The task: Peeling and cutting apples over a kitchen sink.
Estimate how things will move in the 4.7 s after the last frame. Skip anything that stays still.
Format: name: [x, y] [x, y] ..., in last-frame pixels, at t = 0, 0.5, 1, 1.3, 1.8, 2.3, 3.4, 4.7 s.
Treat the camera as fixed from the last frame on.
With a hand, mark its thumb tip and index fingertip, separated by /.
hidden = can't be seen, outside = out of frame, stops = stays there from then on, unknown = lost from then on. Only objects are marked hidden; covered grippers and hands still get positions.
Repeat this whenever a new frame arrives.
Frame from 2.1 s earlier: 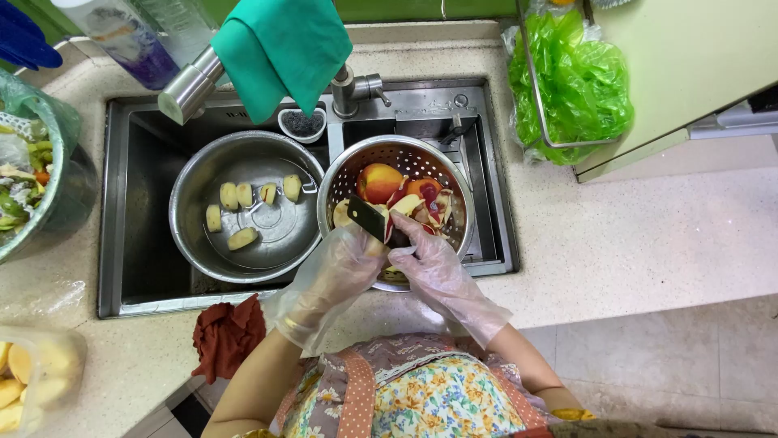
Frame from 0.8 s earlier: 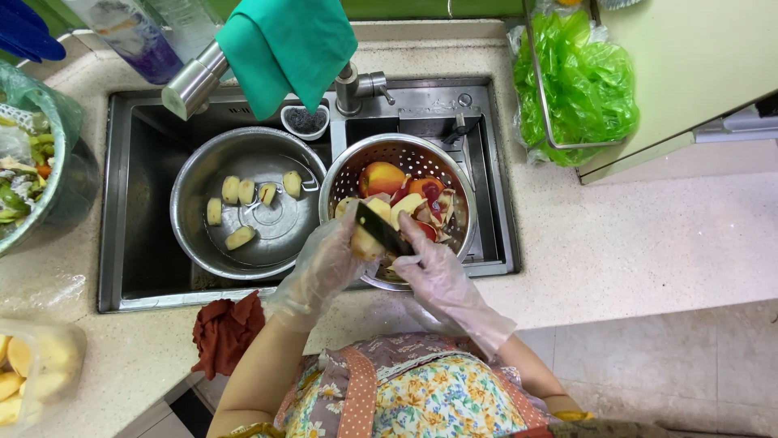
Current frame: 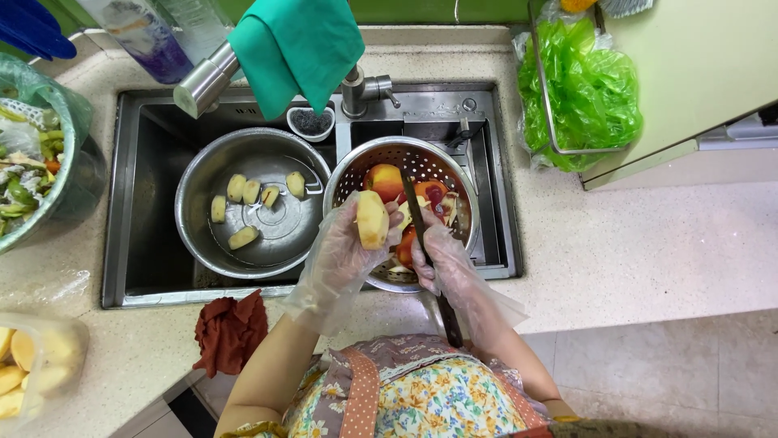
black-bladed knife: [422, 236] [379, 250] [376, 244] [367, 228] [430, 226] [444, 235] [379, 243] [414, 227]
apple wedge: [372, 219] [370, 218] [371, 220] [371, 221] [287, 216] [272, 237] stops
apple wedge: [406, 212] [406, 212] [406, 212] [406, 212] [406, 212] [409, 204] [380, 221] [373, 213]
left hand: [351, 195]/[378, 197] [345, 199]/[362, 196] [344, 205]/[363, 200] [345, 208]/[362, 203] [282, 202]/[283, 191] [417, 228]/[404, 193] [376, 228]/[398, 214] [378, 210]/[370, 187]
right hand: [425, 228]/[417, 209] [386, 275]/[389, 227] [387, 273]/[391, 226] [376, 252]/[381, 215] [433, 222]/[430, 200] [451, 220]/[441, 238] [384, 264]/[388, 221] [418, 212]/[411, 207]

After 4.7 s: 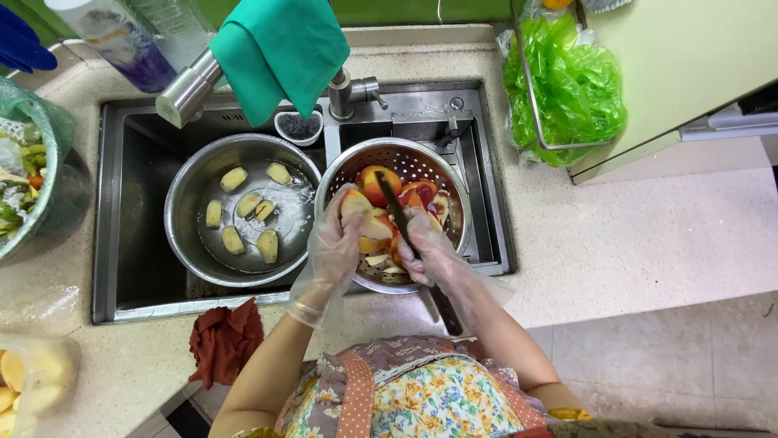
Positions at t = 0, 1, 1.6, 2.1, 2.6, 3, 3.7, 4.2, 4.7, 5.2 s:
black-bladed knife: [404, 229] [382, 230] [355, 259] [354, 242] [362, 240] [364, 229] [372, 229] [397, 223] [375, 247] [356, 255]
apple wedge: [360, 217] [365, 240] [361, 223] [357, 224] [361, 223] [357, 218] [366, 223] [377, 245] [350, 229] [355, 229]
left hand: [368, 213]/[359, 191] [361, 219]/[372, 246] [349, 197]/[374, 198] [344, 200]/[366, 198] [349, 203]/[368, 194] [362, 218]/[369, 197] [363, 216]/[379, 228] [370, 219]/[385, 212] [339, 196]/[363, 203] [375, 223]/[356, 202]
right hand: [407, 214]/[401, 209] [404, 262]/[390, 226] [376, 284]/[371, 242] [368, 267]/[373, 227] [377, 267]/[378, 218] [368, 255]/[377, 225] [376, 254]/[384, 207] [397, 231]/[410, 256] [384, 271]/[389, 224] [366, 281]/[368, 242]

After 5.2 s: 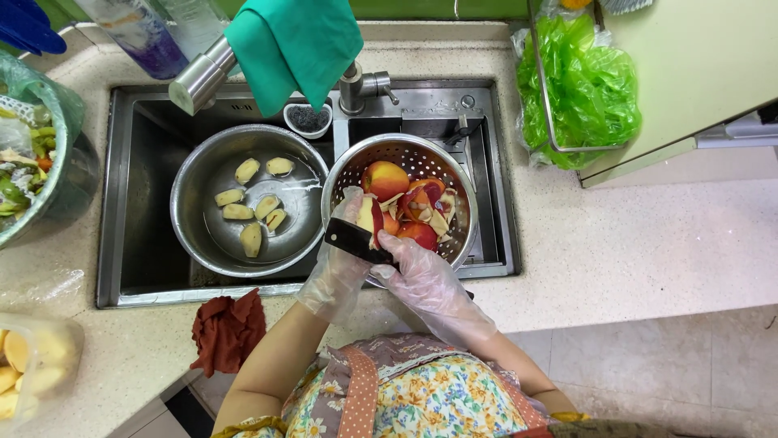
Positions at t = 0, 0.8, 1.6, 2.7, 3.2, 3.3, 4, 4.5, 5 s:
black-bladed knife: [366, 247] [381, 221] [429, 228] [387, 250] [391, 228] [393, 227] [410, 217] [391, 228] [395, 224]
apple wedge: [370, 220] [373, 240] [253, 221] stops
apple wedge: [348, 208] [348, 208] hidden [384, 232] [385, 221] [381, 215] [392, 217] [383, 213] [378, 232]
left hand: [386, 215]/[366, 193] [359, 209]/[379, 207] [352, 199]/[350, 181] [383, 195]/[407, 202] [364, 189]/[397, 200] [366, 206]/[381, 206] [396, 230]/[391, 193] [361, 199]/[383, 205] [375, 211]/[385, 224]
right hand: [375, 273]/[379, 234] [387, 244]/[383, 205] [439, 219]/[430, 247] [401, 274]/[400, 224] [402, 246]/[399, 217] [406, 253]/[394, 240] [420, 212]/[407, 243] [398, 255]/[406, 199] [418, 254]/[397, 228]

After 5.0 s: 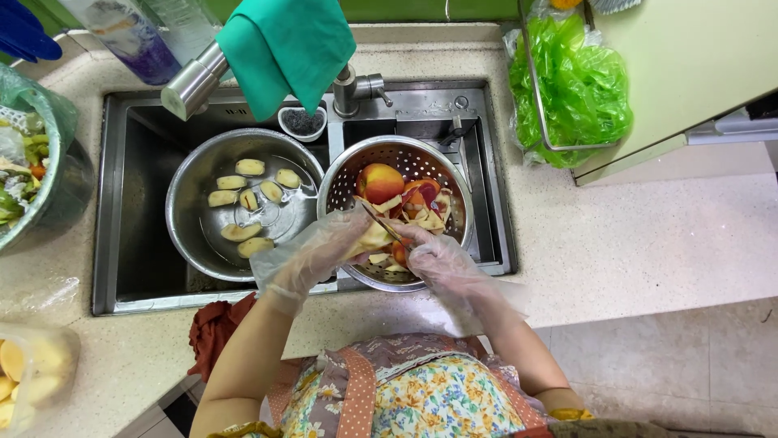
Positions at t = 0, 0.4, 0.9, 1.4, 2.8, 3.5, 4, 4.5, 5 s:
black-bladed knife: [389, 229] [382, 230] [365, 239] [367, 239] [363, 259] [359, 241] [405, 242] [425, 236] [429, 240]
apple wedge: [372, 237] [374, 223] [370, 232] [375, 234] [323, 233] [354, 240] [335, 245] [256, 231] [256, 231]
left hand: [368, 217]/[379, 229] [344, 197]/[369, 203] [348, 199]/[375, 215] [352, 201]/[377, 210] [328, 204]/[357, 201] [345, 215]/[361, 213] [329, 213]/[345, 208] [377, 236]/[368, 228] [381, 237]/[372, 228]
right hand: [412, 257]/[391, 233] [388, 259]/[394, 227] [380, 266]/[382, 223] [378, 270]/[376, 215] [372, 283]/[376, 229] [376, 270]/[376, 233] [409, 227]/[404, 261] [434, 228]/[419, 241] [438, 228]/[430, 264]

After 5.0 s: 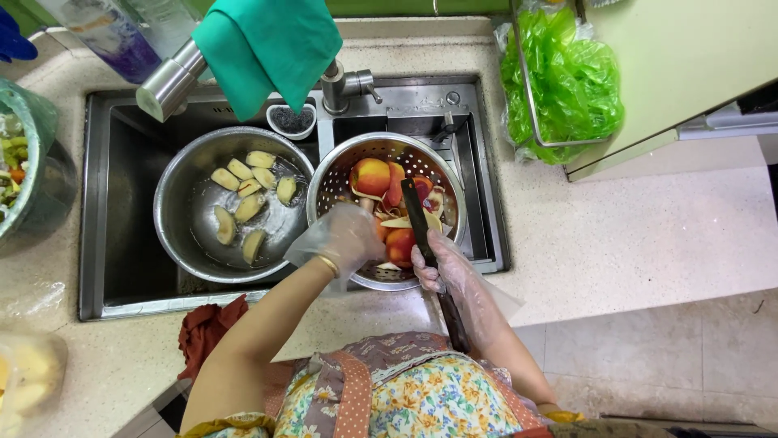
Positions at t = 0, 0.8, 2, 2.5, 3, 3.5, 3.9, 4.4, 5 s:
black-bladed knife: [422, 236] [378, 233] [363, 223] [402, 236] [368, 241] [352, 216] [394, 237] [359, 239] [392, 228]
red and yellow apple piece: [378, 230] [376, 209] [372, 232] [350, 231] [365, 228] [362, 236] [344, 233] [360, 235] [361, 226]
left hand: [373, 234]/[364, 224] [350, 188]/[362, 182] [342, 201]/[365, 205] [328, 202]/[356, 206] [333, 202]/[359, 195] [336, 202]/[366, 199] [336, 205]/[358, 203] [370, 217]/[375, 204] [364, 221]/[354, 188]
right hand: [431, 225]/[423, 260] [395, 269]/[388, 269] [381, 248]/[373, 227] [415, 223]/[409, 262] [378, 262]/[392, 269] [370, 254]/[378, 207] [400, 241]/[391, 223] [379, 263]/[370, 230] [399, 222]/[391, 250]

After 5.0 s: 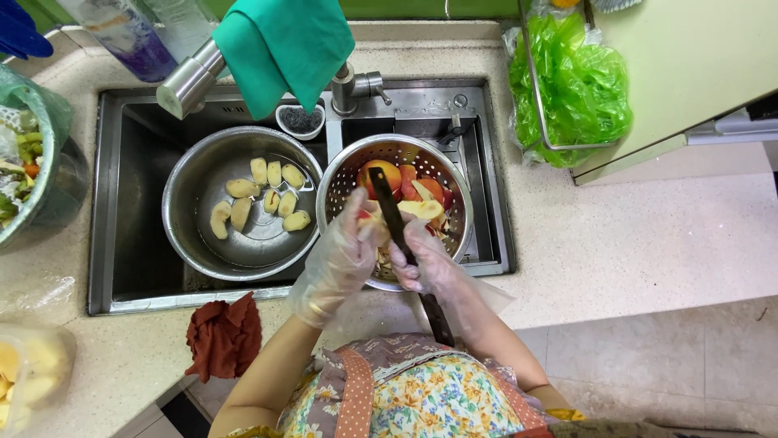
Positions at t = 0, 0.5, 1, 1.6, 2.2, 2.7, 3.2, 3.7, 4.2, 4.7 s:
black-bladed knife: [397, 229] [385, 234] [396, 222] [365, 239] [375, 233] [370, 229] [383, 220] [394, 237] [359, 252] [365, 240]
red and yellow apple piece: [368, 225] [356, 218] [363, 215] [371, 225] [370, 242] [372, 233] [372, 241] [353, 229] [363, 225] [371, 231]
left hand: [371, 221]/[362, 187] [363, 206]/[350, 202] [364, 217]/[346, 210] [390, 237]/[379, 210] [377, 228]/[375, 206] [367, 218]/[378, 211] [368, 219]/[386, 222] [334, 205]/[357, 205] [359, 213]/[364, 207] [351, 216]/[369, 222]
right hand: [405, 222]/[396, 250] [386, 262]/[404, 214] [395, 247]/[395, 215] [384, 272]/[382, 226] [381, 264]/[379, 228] [380, 256]/[384, 219] [387, 242]/[380, 221] [402, 237]/[393, 261] [371, 279]/[372, 234] [382, 267]/[382, 217]

